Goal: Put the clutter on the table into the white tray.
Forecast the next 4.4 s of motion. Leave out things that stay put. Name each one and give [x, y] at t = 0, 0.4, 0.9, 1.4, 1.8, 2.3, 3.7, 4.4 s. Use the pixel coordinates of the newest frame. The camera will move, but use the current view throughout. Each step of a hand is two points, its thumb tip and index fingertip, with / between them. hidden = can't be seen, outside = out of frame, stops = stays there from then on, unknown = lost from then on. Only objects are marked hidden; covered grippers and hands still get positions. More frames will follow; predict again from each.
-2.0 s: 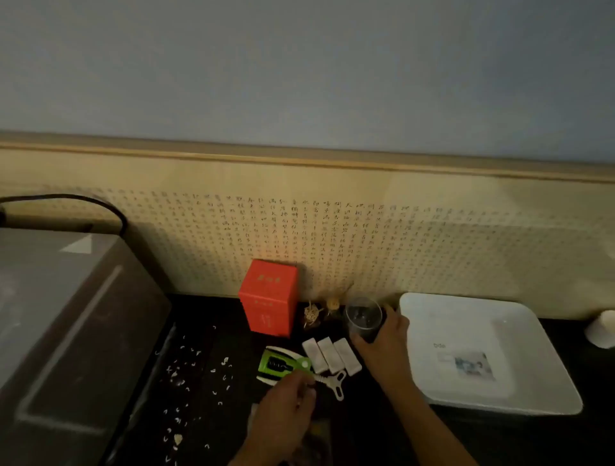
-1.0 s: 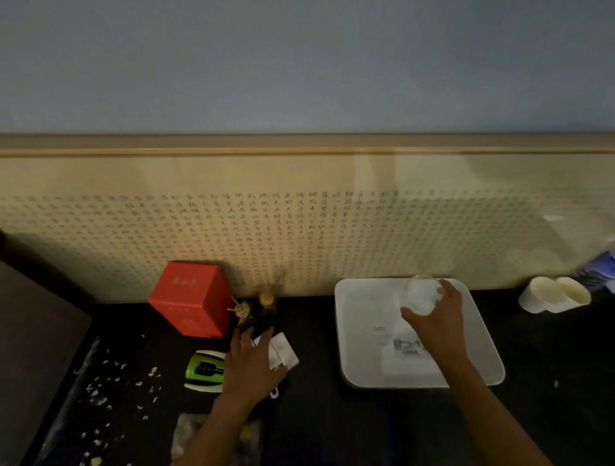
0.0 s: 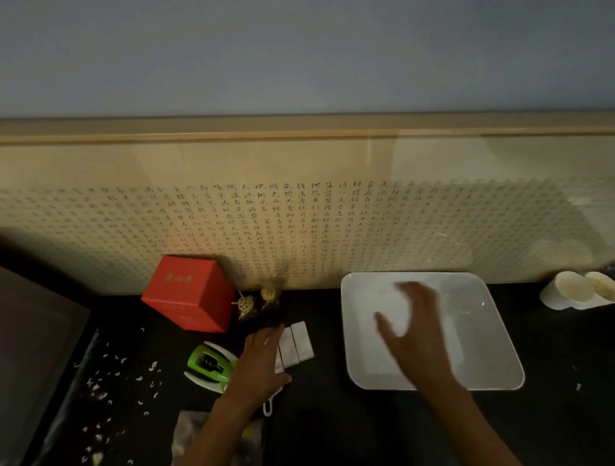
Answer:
small white plastic box: [278, 357] [273, 353] [271, 355] [267, 352] [348, 346] hidden [424, 330] [435, 325]
pair of small white plastic boxes: [295, 344] [290, 349] [293, 350] [289, 345] [405, 324] [444, 344] [452, 334] [459, 330]
left hand: [292, 373]/[282, 319] [276, 364]/[274, 337] [277, 375]/[267, 338] [275, 376]/[265, 327] [365, 365]/[354, 313] [420, 371]/[407, 338] [438, 353]/[432, 349] [248, 374]/[248, 368]
right hand: [374, 316]/[397, 281] [294, 373]/[280, 322] [298, 370]/[284, 330] [290, 368]/[280, 324] [396, 352]/[398, 298] [451, 365]/[449, 323] [456, 352]/[461, 341] [257, 377]/[263, 358]

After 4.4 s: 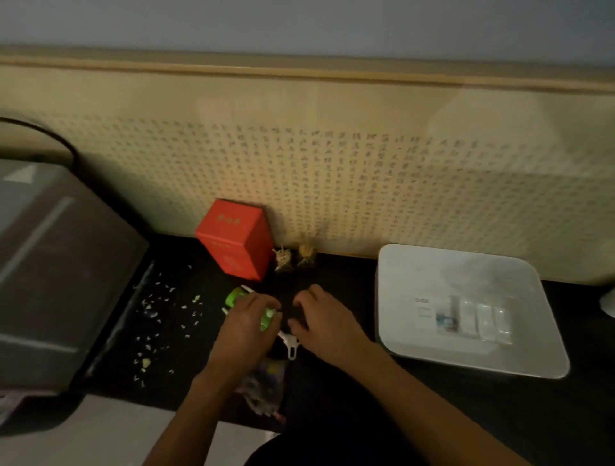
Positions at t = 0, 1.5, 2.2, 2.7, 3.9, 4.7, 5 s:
green and white corkscrew: [258, 312] [449, 323] [456, 344] stops
red box: [236, 238] [232, 242] [289, 259] [430, 249] [413, 269] [418, 269] [418, 269]
left hand: [280, 315]/[280, 310] [259, 265]/[207, 256] [323, 299]/[255, 258] [468, 305]/[398, 241] [324, 318]/[310, 295] [284, 286]/[269, 256] [287, 281]/[276, 255]
right hand: [288, 318]/[295, 304] [456, 341]/[452, 309] [469, 355]/[464, 326] [419, 312]/[456, 259] [418, 311]/[424, 266] [312, 302]/[315, 276] [300, 279]/[311, 241]

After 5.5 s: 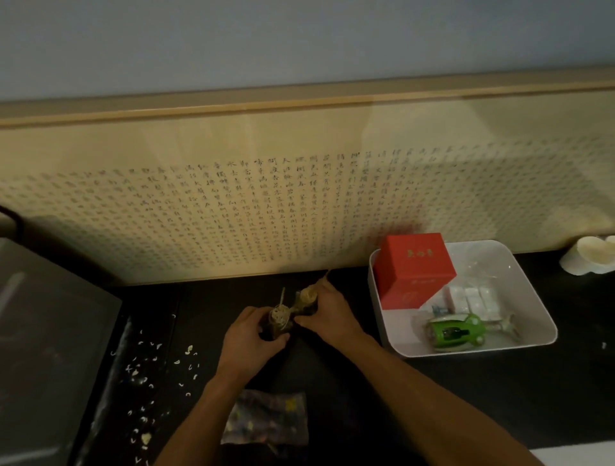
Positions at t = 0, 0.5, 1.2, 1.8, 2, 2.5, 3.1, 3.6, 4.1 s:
reed diffuser bottle with pale woven ball: [279, 321] [381, 331] [452, 331] [458, 319] [470, 322] [448, 293] [442, 299] stops
reed diffuser bottle with yellow woven ball: [306, 301] [468, 326] [439, 276] [441, 275] [441, 275] [441, 275] [441, 275] [441, 275] hidden
gray patterned cloth: [266, 418] [266, 418] [266, 418] [266, 418] [266, 418] [266, 418] [266, 418] [266, 418] [235, 418]
left hand: [288, 338]/[276, 311] [396, 353]/[386, 322] [467, 350]/[450, 312] [468, 342]/[453, 302] [479, 346]/[462, 306] [414, 333]/[413, 322] [396, 341]/[396, 330] [370, 371]/[368, 359] outside/[246, 455]
right hand: [297, 321]/[302, 301] [449, 349]/[461, 315] [428, 288]/[430, 286] [479, 350]/[460, 300] [474, 345]/[460, 307] [448, 309]/[443, 289] [452, 311]/[447, 288] [427, 359]/[423, 349] [247, 462]/[228, 410]

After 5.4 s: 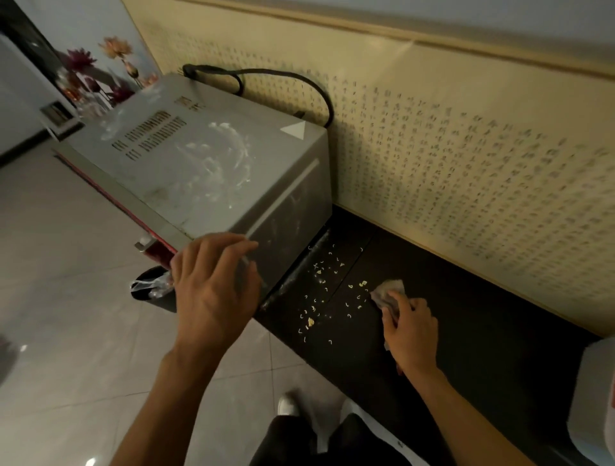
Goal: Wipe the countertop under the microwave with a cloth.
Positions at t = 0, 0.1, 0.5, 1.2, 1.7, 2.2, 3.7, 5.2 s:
gray patterned cloth: [388, 296] [396, 292] [362, 283] [359, 281] [350, 299] [364, 239] [326, 239] [320, 286]
left hand: [248, 262]/[245, 245] [240, 255]/[236, 238] [232, 231]/[229, 225] stops
right hand: [386, 310]/[394, 292] [394, 301]/[413, 281] [367, 291]/[365, 270] [359, 289]/[362, 269] [352, 310]/[351, 285] [368, 251]/[367, 230] [329, 242]/[327, 232] [328, 292]/[318, 278]

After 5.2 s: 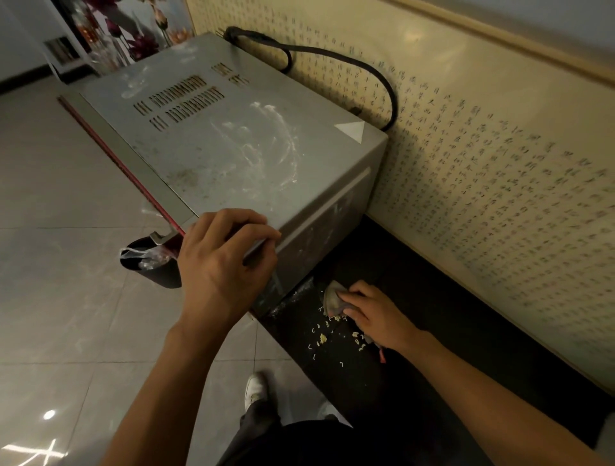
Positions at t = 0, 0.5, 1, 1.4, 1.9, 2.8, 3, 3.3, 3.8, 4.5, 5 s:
gray patterned cloth: [335, 299] [322, 273] [315, 298] [318, 295] [339, 280] [361, 309] [354, 308] [384, 270] [352, 307] [384, 305] [386, 280]
right hand: [347, 310]/[338, 292] [326, 277]/[324, 266] [329, 298]/[314, 289] [330, 302]/[317, 289] [345, 290]/[340, 274] [359, 321]/[365, 305] [358, 317]/[362, 304] [389, 278]/[391, 266] [363, 319]/[357, 300] [375, 313]/[392, 286] [390, 287]/[393, 268]

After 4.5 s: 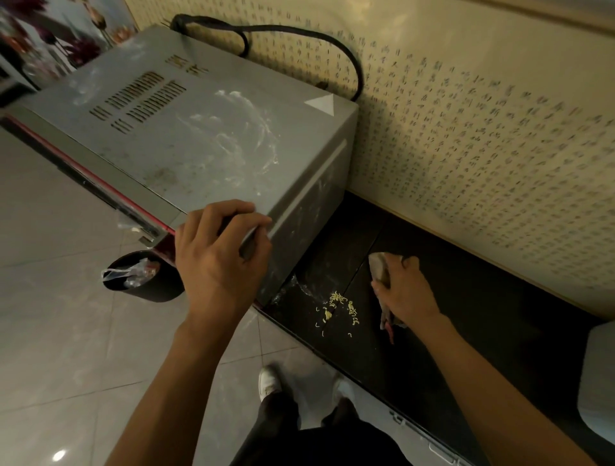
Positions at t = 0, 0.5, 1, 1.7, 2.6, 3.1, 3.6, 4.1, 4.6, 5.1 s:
gray patterned cloth: [380, 272] [378, 248] [344, 272] [349, 291] [353, 261] [316, 282] [293, 287] [291, 285] [283, 297] [308, 284]
right hand: [373, 281]/[384, 253] [382, 254]/[382, 236] [351, 278]/[342, 262] [355, 301]/[350, 283] [356, 268]/[349, 250] [325, 288]/[311, 277] [314, 294]/[295, 286] [300, 292]/[292, 284] [312, 300]/[288, 294] [329, 287]/[305, 283]

